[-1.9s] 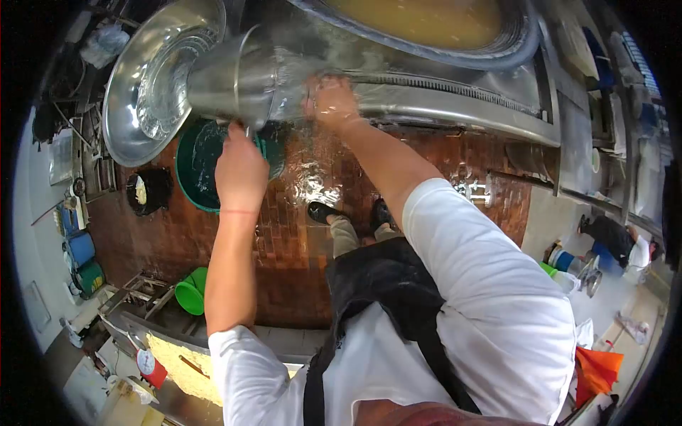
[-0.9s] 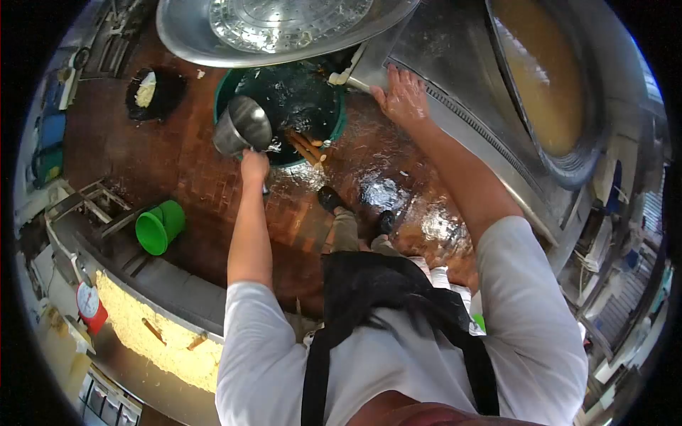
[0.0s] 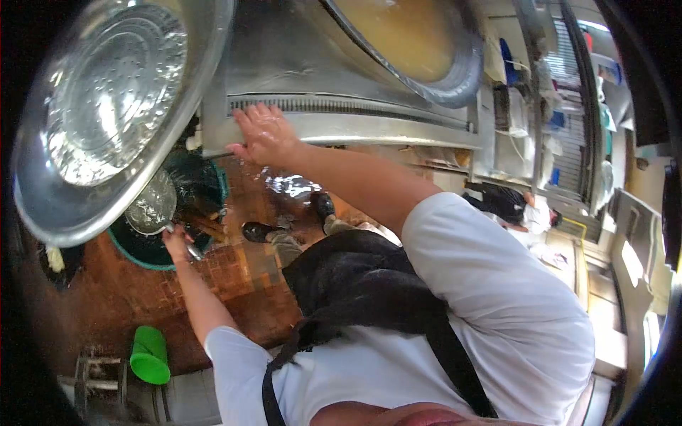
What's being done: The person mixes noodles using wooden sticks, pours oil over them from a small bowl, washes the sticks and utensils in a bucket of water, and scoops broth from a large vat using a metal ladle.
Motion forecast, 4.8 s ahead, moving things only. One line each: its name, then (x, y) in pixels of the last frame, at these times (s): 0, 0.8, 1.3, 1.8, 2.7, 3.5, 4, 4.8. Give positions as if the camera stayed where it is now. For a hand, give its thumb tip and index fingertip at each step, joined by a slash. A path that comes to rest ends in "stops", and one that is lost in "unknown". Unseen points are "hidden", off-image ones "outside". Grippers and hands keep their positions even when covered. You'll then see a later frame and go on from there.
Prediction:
large metal ladle: (151, 204) (99, 127) hidden (137, 279) (157, 207) (383, 154) (455, 114) (154, 221)
left hand: (179, 225)/(176, 222) (169, 246)/(132, 220) unknown
right hand: (232, 148)/(240, 112) (242, 144)/(248, 113) (239, 145)/(243, 113) (232, 147)/(237, 112) (235, 147)/(242, 112) (344, 131)/(342, 112) (434, 132)/(437, 124) (265, 127)/(274, 117)

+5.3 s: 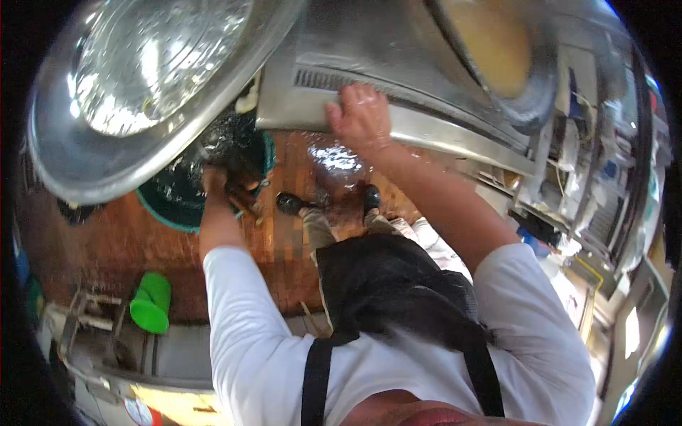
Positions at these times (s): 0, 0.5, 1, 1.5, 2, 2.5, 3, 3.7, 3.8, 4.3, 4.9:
large metal ladle: (216, 147) (195, 199) (522, 201) (587, 145) (511, 126) (446, 166) (450, 254) (497, 173) (515, 171) (609, 143) (514, 62)
left hand: (221, 168)/(215, 164) (240, 235)/(229, 230) (484, 272)/(475, 266) (563, 178)/(561, 168) (491, 176)/(480, 171) (442, 204)/(429, 207) (453, 257)/(450, 252) (499, 184)/(500, 180) (504, 191)/(497, 184) (388, 314)/(378, 306) (403, 300)/(395, 296)
right hand: (331, 107)/(346, 98) (335, 109)/(347, 96) (463, 109)/(467, 86) (511, 128)/(510, 117) (508, 150)/(512, 143) (526, 155)/(526, 150) (533, 148)/(532, 148) (525, 203)/(509, 192) (514, 205)/(505, 198) (571, 182)/(569, 163) (501, 90)/(502, 88)

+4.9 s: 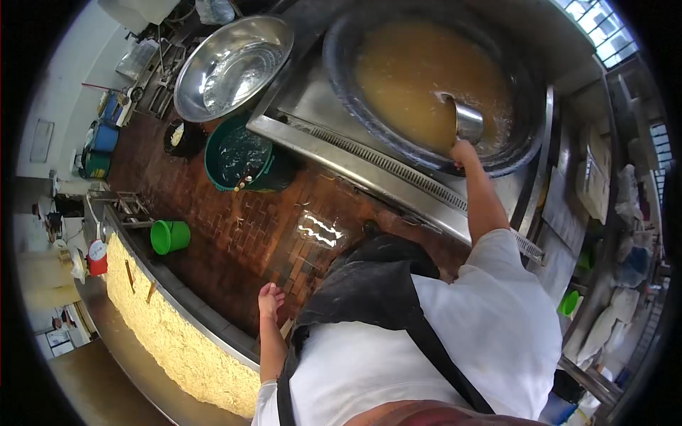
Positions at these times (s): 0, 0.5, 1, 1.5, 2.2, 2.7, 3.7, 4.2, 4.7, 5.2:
large metal ladle: (465, 121) (408, 101) (353, 80) (336, 68) (475, 100) (421, 112) (347, 69) (339, 51) (480, 117) (400, 103)
left hand: (274, 284)/(275, 284) (266, 266)/(268, 266) (258, 241)/(261, 244) (273, 202)/(269, 192) (297, 193)/(296, 183) (294, 183)/(302, 179) (267, 181)/(289, 178) (274, 168)/(295, 167) (271, 179)/(291, 177) (274, 184)/(293, 182)
right hand: (453, 152)/(456, 152) (412, 139)/(414, 141) (360, 122)/(365, 123) (343, 117)/(353, 107) (469, 130)/(473, 132) (424, 142)/(428, 148) (348, 115)/(360, 107) (368, 111)/(371, 101) (466, 140)/(469, 142) (415, 138)/(420, 141)

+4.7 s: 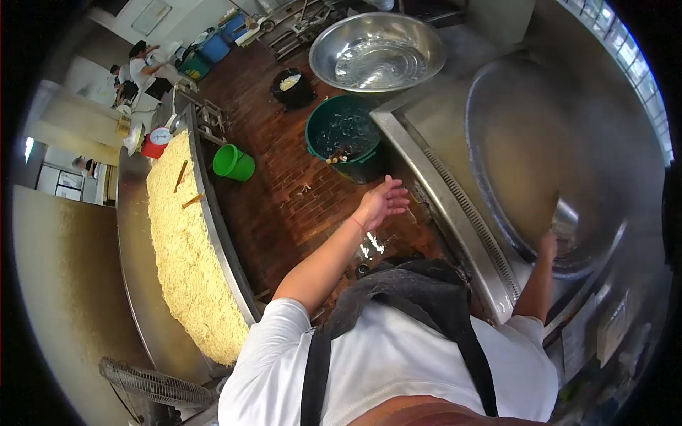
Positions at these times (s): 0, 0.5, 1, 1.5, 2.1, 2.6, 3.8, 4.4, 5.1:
large metal ladle: (564, 218) (514, 173) (491, 134) (488, 115) (534, 136) (548, 215) (489, 132) (477, 105) (550, 214)
right hand: (543, 232)/(544, 235) (510, 209)/(512, 214) (482, 174)/(485, 176) (473, 155)/(485, 153) (519, 186)/(526, 183) (524, 229)/(525, 231) (474, 167)/(484, 168) (479, 164)/(488, 158) (529, 230)/(529, 231)

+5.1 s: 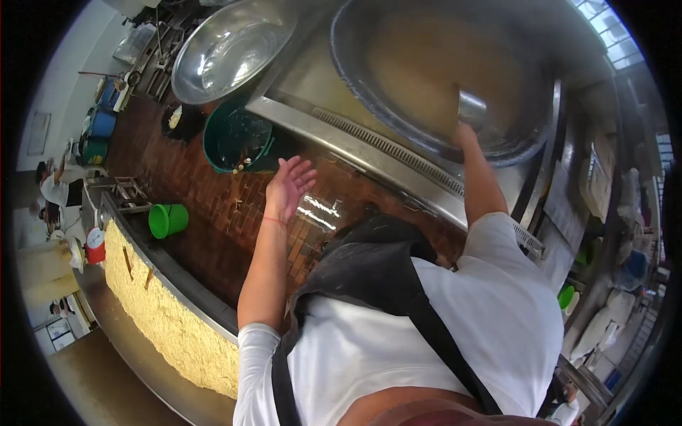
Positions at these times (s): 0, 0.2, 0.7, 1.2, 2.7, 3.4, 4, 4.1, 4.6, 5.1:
large metal ladle: (470, 108) (428, 96) (377, 71) (361, 58) (417, 91) (358, 53) (332, 37) (373, 36) (478, 108) (425, 86)
right hand: (455, 134)/(456, 134) (431, 126)/(433, 128) (388, 114)/(392, 112) (362, 103)/(373, 96) (426, 128)/(429, 132) (359, 99)/(370, 95) (365, 91)/(370, 84) (395, 94)/(401, 89) (463, 131)/(467, 133) (427, 122)/(432, 125)

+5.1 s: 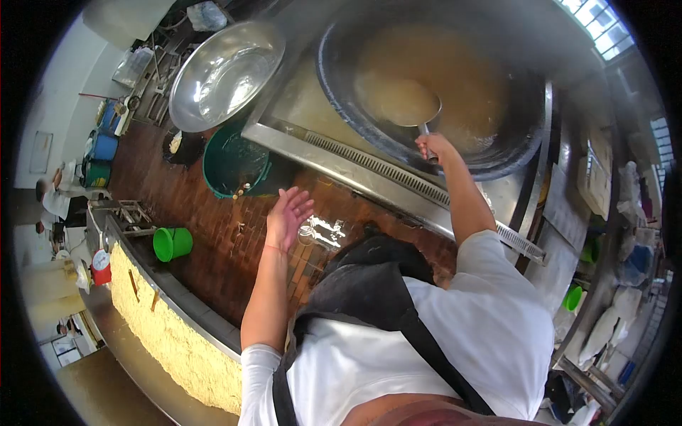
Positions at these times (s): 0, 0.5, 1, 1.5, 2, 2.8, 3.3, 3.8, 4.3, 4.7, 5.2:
large metal ladle: (412, 104) (362, 92) (340, 76) (303, 73) (474, 108) (388, 99) (347, 83) (316, 74) (411, 61) (471, 119) (399, 98)
left hand: (280, 190)/(298, 189) (272, 194)/(290, 191) (263, 199)/(283, 195) (268, 191)/(287, 188) (273, 186)/(292, 185) (275, 192)/(293, 190) (272, 196)/(291, 192) (268, 197)/(287, 192) (271, 198)/(289, 196) (278, 191)/(296, 190) (276, 197)/(293, 195)
right hand: (416, 140)/(421, 142) (372, 136)/(378, 134) (344, 124)/(355, 115) (335, 119)/(338, 113) (466, 137)/(471, 139) (400, 135)/(405, 135) (355, 127)/(363, 126) (335, 118)/(341, 111) (417, 114)/(425, 107) (461, 138)/(465, 140) (407, 133)/(410, 135)

